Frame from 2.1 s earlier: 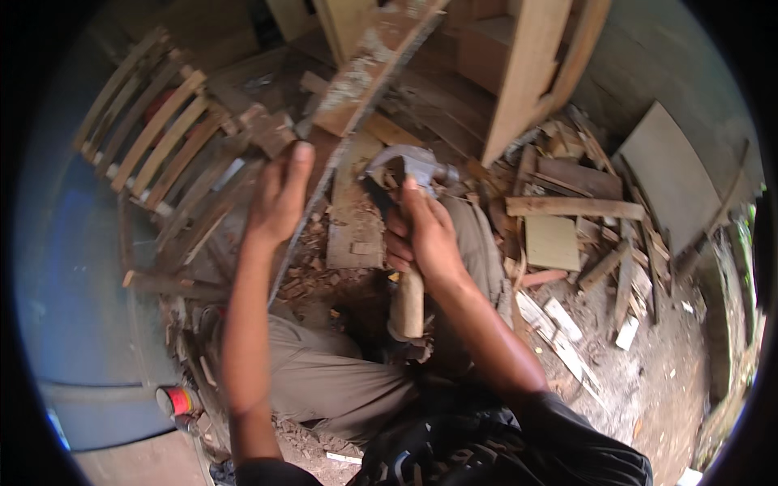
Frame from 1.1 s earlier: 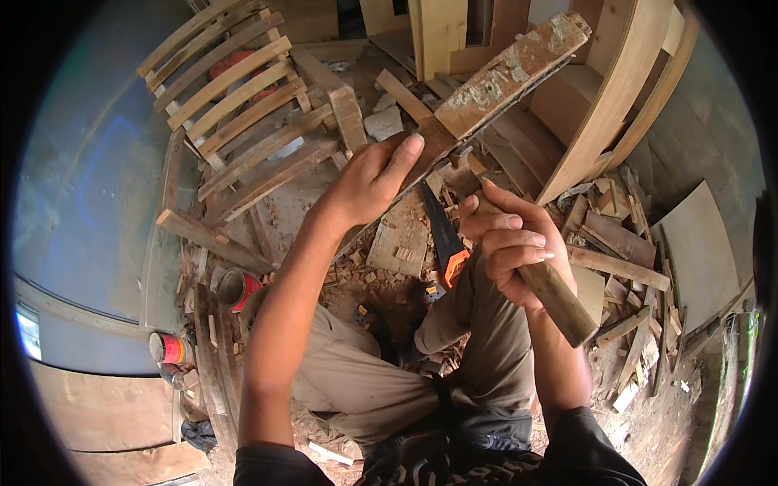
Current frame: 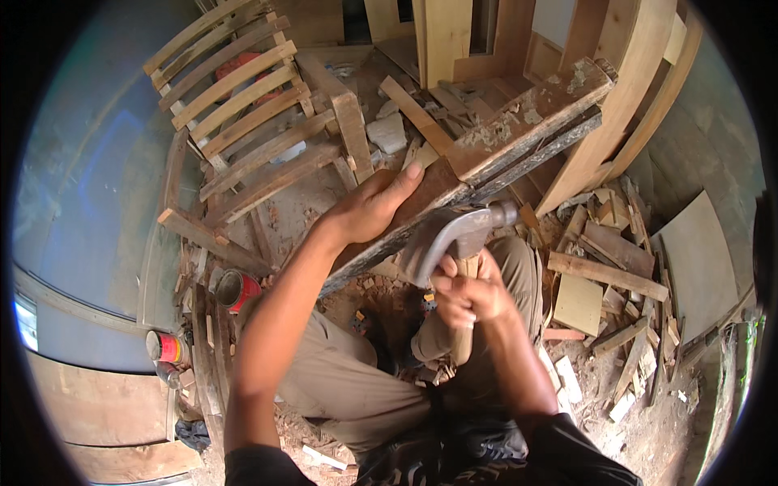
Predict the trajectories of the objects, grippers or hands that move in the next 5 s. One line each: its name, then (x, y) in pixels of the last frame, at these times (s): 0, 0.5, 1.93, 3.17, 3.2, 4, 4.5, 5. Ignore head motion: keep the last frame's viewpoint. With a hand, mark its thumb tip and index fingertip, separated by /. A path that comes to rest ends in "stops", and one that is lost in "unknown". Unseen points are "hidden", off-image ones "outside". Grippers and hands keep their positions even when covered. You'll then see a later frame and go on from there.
long weathered wooden beam: (419, 200) (364, 164) (372, 242) (368, 248) (373, 248) (393, 241) (410, 216) (396, 194)
claw hammer with wooden handle: (464, 270) (531, 228) (492, 281) hidden hidden (490, 271) stops
hand saw with orange handle: (442, 240) (442, 240) (442, 240) (463, 254) (468, 253) (530, 240) (496, 229) (496, 229)
left hand: (413, 158)/(430, 174) (372, 100)/(409, 142) (423, 205)/(411, 203) (421, 232)/(409, 212) (422, 234)/(410, 213) (441, 231)/(431, 209) (419, 227)/(406, 205) (404, 205)/(388, 186)
right hand: (441, 283)/(449, 268) (543, 199)/(536, 190) (469, 295)/(482, 277) (499, 277)/(502, 278) (506, 278)/(507, 279) (531, 282)/(527, 290) (461, 230)/(480, 220) (471, 226)/(479, 232)

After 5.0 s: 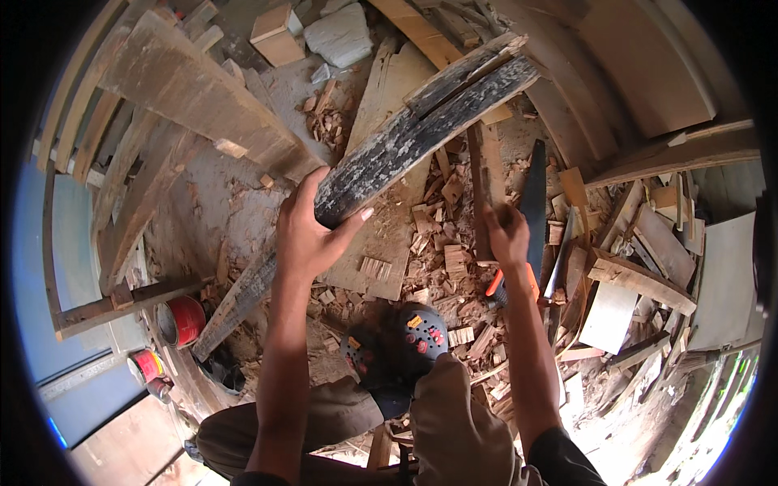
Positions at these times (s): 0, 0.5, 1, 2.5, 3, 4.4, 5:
long weathered wooden beam: (346, 188) (330, 248) (359, 234) (368, 259) stops
hand saw with orange handle: (532, 225) (532, 225) (527, 237) (482, 256) (476, 267) (485, 282) (482, 274)
short brown wooden plank: (486, 194) (395, 183) stops
left hand: (364, 212)/(329, 170) (400, 226)/(376, 191) (385, 245)/(354, 217) (441, 212)/(427, 206) (439, 218)/(430, 210) (445, 221)/(423, 210) (431, 214)/(426, 210)
right hand: (486, 209)/(497, 212) (439, 259)/(458, 240) (492, 297)/(508, 279) (503, 321)/(507, 320) (491, 321)/(497, 321) (510, 342)/(507, 345) (500, 323)/(503, 318)

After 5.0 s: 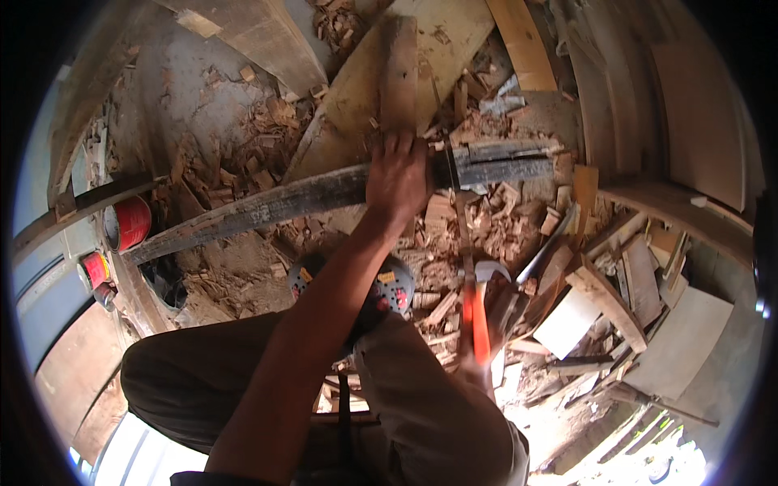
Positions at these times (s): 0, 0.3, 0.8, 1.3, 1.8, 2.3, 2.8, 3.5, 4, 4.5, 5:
long weathered wooden beam: (340, 187) (338, 189) (344, 187) (335, 184) (325, 179) (346, 178) (354, 172) (350, 183) (352, 179) (350, 180) (347, 183)
hand saw with orange handle: (466, 243) (457, 206) (467, 244) (468, 262) (518, 261) (483, 281) (474, 217) (483, 260) (460, 197) (456, 180) (470, 283)
left hand: (426, 156)/(421, 149) (420, 155)/(414, 147) (426, 152)/(421, 141) (420, 155)/(417, 144) (419, 140)/(408, 133) (412, 132)/(405, 133) (422, 128)/(415, 128) (415, 137)/(410, 137) (412, 133)/(410, 134) (410, 137)/(408, 139) (409, 136)/(405, 139)
right hand: (468, 300)/(472, 295) (457, 291)/(459, 291) (468, 298)/(488, 280) (467, 304)/(469, 294) (557, 343)/(539, 322) (483, 354)/(485, 356) (470, 300)/(473, 309) (483, 344)/(480, 344) (460, 280)/(463, 291) (458, 263)/(460, 271) (470, 361)/(473, 348)

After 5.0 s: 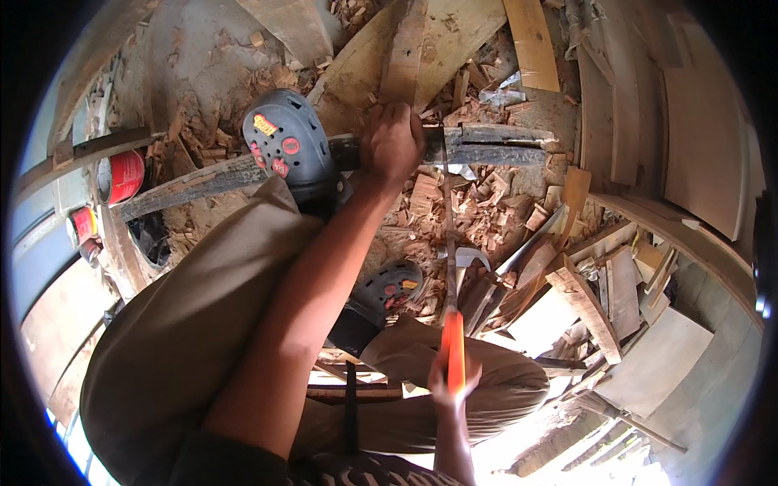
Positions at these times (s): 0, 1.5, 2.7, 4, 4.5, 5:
long weathered wooden beam: (345, 152) (350, 149) (350, 147) (340, 136) (337, 125) (337, 137)
hand saw with orange handle: (451, 267) (456, 180) (453, 156) (451, 171) (481, 170) (472, 168)
left hand: (413, 115)/(409, 117) (419, 115)/(413, 116) (414, 116)/(412, 115) (406, 139)/(403, 102) (405, 127)/(418, 89) (445, 114)/(424, 106)
right hand: (440, 346)/(445, 333) (438, 257)/(441, 262) (441, 226)/(442, 229) (430, 232)/(436, 227) (456, 234)/(457, 234) (458, 243)/(459, 240)

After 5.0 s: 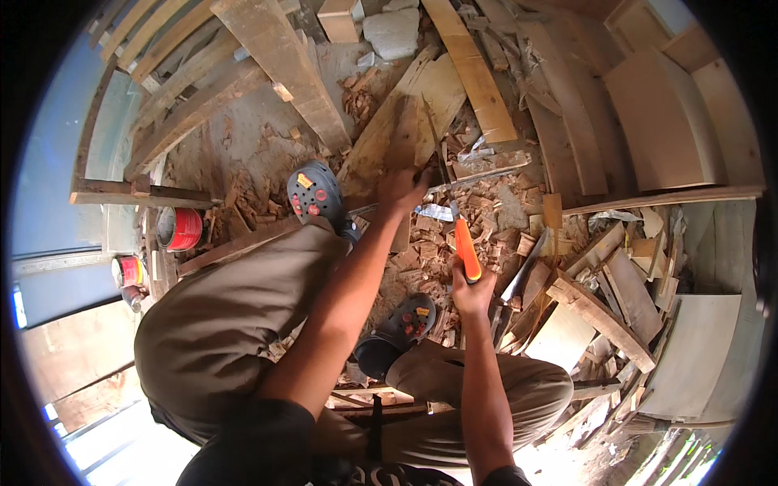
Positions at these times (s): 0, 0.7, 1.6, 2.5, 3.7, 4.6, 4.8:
long weathered wooden beam: (360, 203) (369, 202) (375, 199) (368, 202) (367, 202) (364, 206) (367, 200)
hand saw with orange handle: (455, 207) (467, 244) (466, 202) (458, 199) (460, 220) (467, 268) (453, 180)
left hand: (432, 175)/(418, 173) (443, 180)/(432, 173) (434, 170)/(430, 181) (427, 172)/(422, 182) stops
right hand: (456, 265)/(457, 263) (467, 309)/(469, 306) (463, 262)/(467, 252) (460, 251)/(463, 258) (457, 283)/(457, 286) (457, 272)/(460, 276) (445, 245)/(450, 245)

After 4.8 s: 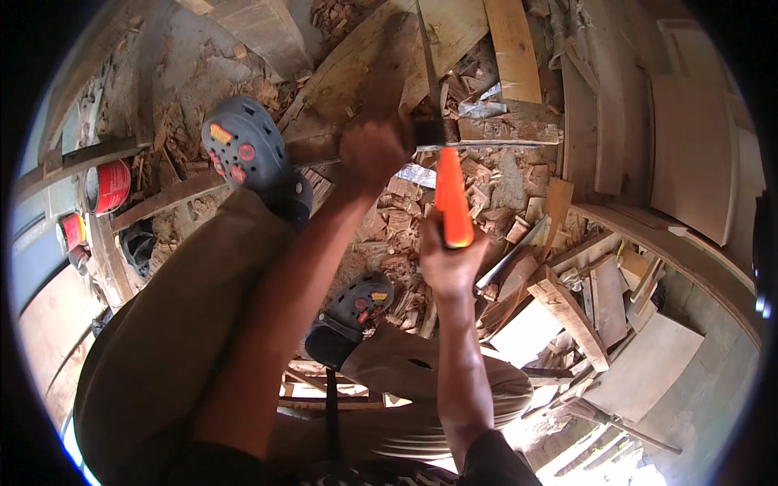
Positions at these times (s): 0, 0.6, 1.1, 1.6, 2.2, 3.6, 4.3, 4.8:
long weathered wooden beam: (320, 149) (313, 158) (316, 154) (322, 147) (312, 149) (367, 116) (314, 154) (298, 161)
hand saw with orange handle: (445, 140) (446, 293) (449, 216) (444, 150) (446, 268) (428, 164) (441, 198) (433, 204)
short brown wooden plank: (384, 89) (384, 89) (384, 89) (384, 89) (384, 89) (375, 107) (342, 87) (342, 87)
left hand: (403, 118)/(394, 128) (400, 116)/(389, 126) (397, 124)/(389, 142) (405, 118)/(398, 120) (400, 105)/(391, 122) (390, 92)/(371, 67) (409, 113)/(386, 131) (388, 118)/(372, 136)
right hand: (421, 228)/(427, 227) (432, 363)/(436, 369) (445, 289)/(437, 288) (431, 224)/(430, 238) (440, 336)/(442, 326) (410, 241)/(422, 230) (423, 266)/(426, 268) (417, 280)/(423, 292)

